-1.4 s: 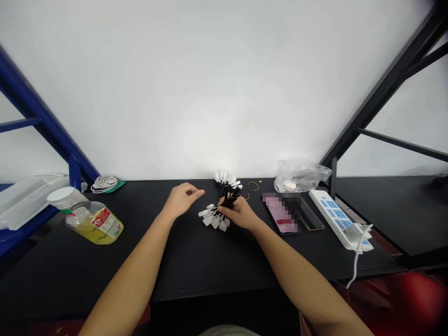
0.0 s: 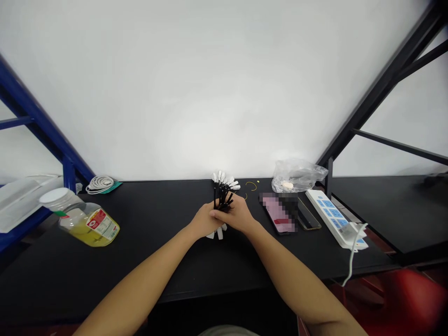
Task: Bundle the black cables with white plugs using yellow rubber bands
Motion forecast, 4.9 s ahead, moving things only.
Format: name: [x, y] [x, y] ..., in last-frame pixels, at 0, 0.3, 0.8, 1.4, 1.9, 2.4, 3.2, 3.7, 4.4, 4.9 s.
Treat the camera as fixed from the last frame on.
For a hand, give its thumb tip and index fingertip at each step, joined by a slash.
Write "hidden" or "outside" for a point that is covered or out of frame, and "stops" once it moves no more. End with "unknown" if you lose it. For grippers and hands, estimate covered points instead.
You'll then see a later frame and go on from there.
bundle of black cables with white plugs: [219, 213] [217, 214] [213, 211] [212, 214] [209, 213] [210, 212] [206, 215] [209, 214] stops
yellow rubber band: hidden hidden [230, 195] [226, 198] [222, 199] [223, 199] [220, 200] [219, 200] [223, 201] [228, 199]
left hand: [224, 216]/[229, 207] [224, 218]/[229, 212] [226, 207]/[223, 208] [220, 199]/[216, 210] [225, 203]/[216, 206] [221, 203]/[218, 208] [219, 197]/[216, 204] [223, 205]/[216, 208] [222, 206]/[218, 209] [226, 206]/[225, 212]
right hand: [210, 214]/[215, 208] [217, 218]/[226, 207] [228, 193]/[229, 191] [227, 193]/[229, 191] [224, 198]/[226, 195] [231, 195]/[233, 190] [214, 228]/[218, 227] [227, 194]/[235, 206] [232, 200]/[231, 203] [225, 206]/[222, 189]

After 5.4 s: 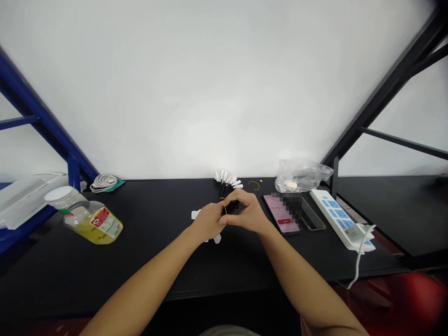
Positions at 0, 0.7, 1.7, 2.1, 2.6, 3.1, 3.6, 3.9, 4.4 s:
bundle of black cables with white plugs: [218, 218] [212, 212] [214, 208] [212, 206] [215, 211] [217, 212] [219, 214] stops
yellow rubber band: [226, 209] [220, 201] [216, 202] [218, 203] [226, 196] [225, 196] [235, 198] [233, 201] [231, 203]
left hand: [230, 215]/[229, 215] [225, 201]/[222, 203] [222, 200]/[222, 204] [216, 194]/[217, 194] [221, 201]/[221, 204] [226, 203]/[227, 202] [230, 208]/[229, 210] [233, 211]/[230, 213] [233, 210]/[229, 215]
right hand: [219, 220]/[224, 207] [228, 204]/[226, 214] [217, 213]/[221, 217] [217, 215]/[225, 218] [234, 193]/[231, 198] [226, 197]/[222, 191] [231, 206]/[226, 192] [228, 208]/[224, 195] [224, 209]/[227, 203]

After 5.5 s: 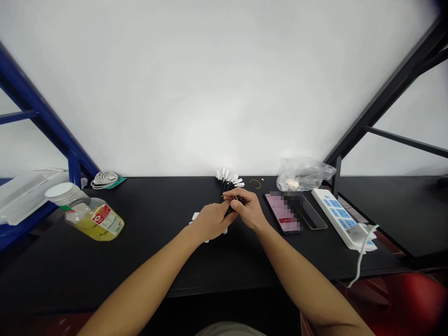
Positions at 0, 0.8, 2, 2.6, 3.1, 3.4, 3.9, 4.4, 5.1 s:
bundle of black cables with white plugs: [221, 216] [217, 207] [185, 180] [199, 193] stops
left hand: [235, 211]/[231, 213] [222, 196]/[224, 191] [192, 183]/[192, 177] [196, 196]/[202, 192] [204, 196]/[201, 191] stops
right hand: [228, 202]/[223, 198] [224, 206]/[225, 186] [225, 205]/[224, 197] [222, 217]/[220, 207] [222, 217]/[220, 207] [222, 217]/[220, 207] [222, 217]/[220, 207] [226, 201]/[222, 191] [231, 201]/[221, 193]

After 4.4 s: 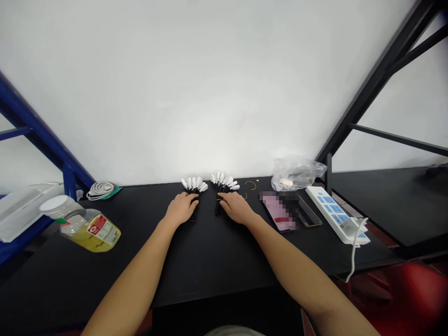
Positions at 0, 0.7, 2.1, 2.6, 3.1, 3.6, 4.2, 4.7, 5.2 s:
bundle of black cables with white plugs: [221, 191] [222, 193] [217, 214] [218, 219] [214, 228] [209, 207] [217, 213] [217, 210] [220, 223]
yellow rubber band: hidden hidden [218, 197] [223, 199] [252, 178] [242, 200] [245, 203] hidden hidden
left hand: [197, 200]/[198, 195] [200, 202]/[198, 196] [223, 208]/[226, 204] [225, 214]/[230, 211] [224, 222]/[232, 213] [217, 203]/[215, 201] [225, 209]/[222, 215] [224, 212]/[228, 214] [233, 242]/[228, 234]
right hand: [222, 203]/[218, 194] [227, 204]/[217, 196] [223, 199]/[220, 201] [231, 197]/[230, 200] [253, 182]/[251, 186] [247, 198]/[248, 201] [244, 189]/[248, 196] [229, 199]/[232, 205] [224, 201]/[229, 210]

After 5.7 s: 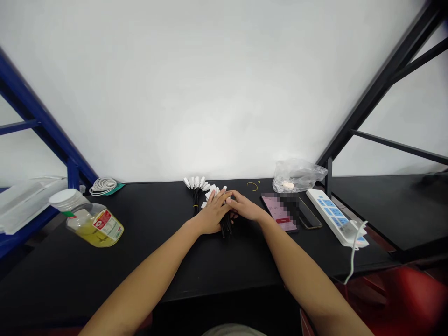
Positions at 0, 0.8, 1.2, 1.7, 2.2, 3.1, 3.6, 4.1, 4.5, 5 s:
bundle of black cables with white plugs: [196, 195] [197, 195] [196, 194] [192, 194] [213, 185] [240, 195] [242, 195] [244, 194] [243, 195] [241, 198]
bundle of black cables with white plugs: [221, 209] [224, 196] [227, 194] [221, 202] stops
yellow rubber band: [196, 206] hidden hidden hidden hidden hidden hidden hidden [232, 207] [238, 215]
left hand: [228, 220]/[235, 204] [202, 199]/[190, 186] [198, 199]/[189, 188] [193, 196]/[190, 190] [217, 198]/[214, 182] [231, 208]/[230, 213] [231, 210]/[226, 217] [230, 211]/[226, 218] [229, 207]/[231, 206] [232, 218]/[230, 219]
right hand: [226, 200]/[224, 196] [229, 203]/[226, 188] [231, 200]/[226, 187] [218, 210]/[223, 191] [225, 199]/[221, 197] [231, 188]/[235, 197] [233, 186]/[236, 196] [236, 184]/[239, 194] [239, 181]/[239, 193] [236, 183]/[236, 196]

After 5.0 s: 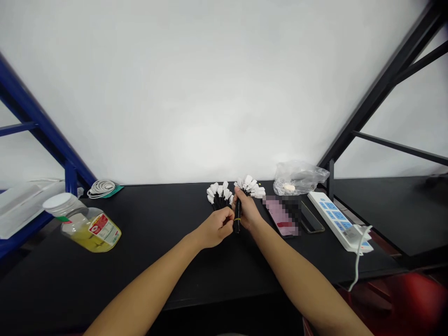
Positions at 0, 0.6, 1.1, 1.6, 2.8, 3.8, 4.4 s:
bundle of black cables with white plugs: [241, 203] [243, 197] [193, 197] [187, 205] [183, 204] [162, 207] [162, 207]
left hand: [232, 222]/[229, 224] [199, 217]/[197, 219] [166, 186]/[167, 190] [182, 190]/[183, 190] [201, 205]/[194, 212] [217, 212]/[229, 207] [218, 213]/[227, 211]
right hand: [235, 186]/[236, 199] [235, 188]/[238, 193] [186, 202]/[193, 203] [184, 210]/[193, 207] [246, 202]/[243, 202] [250, 200]/[245, 198] [245, 211]/[237, 212]

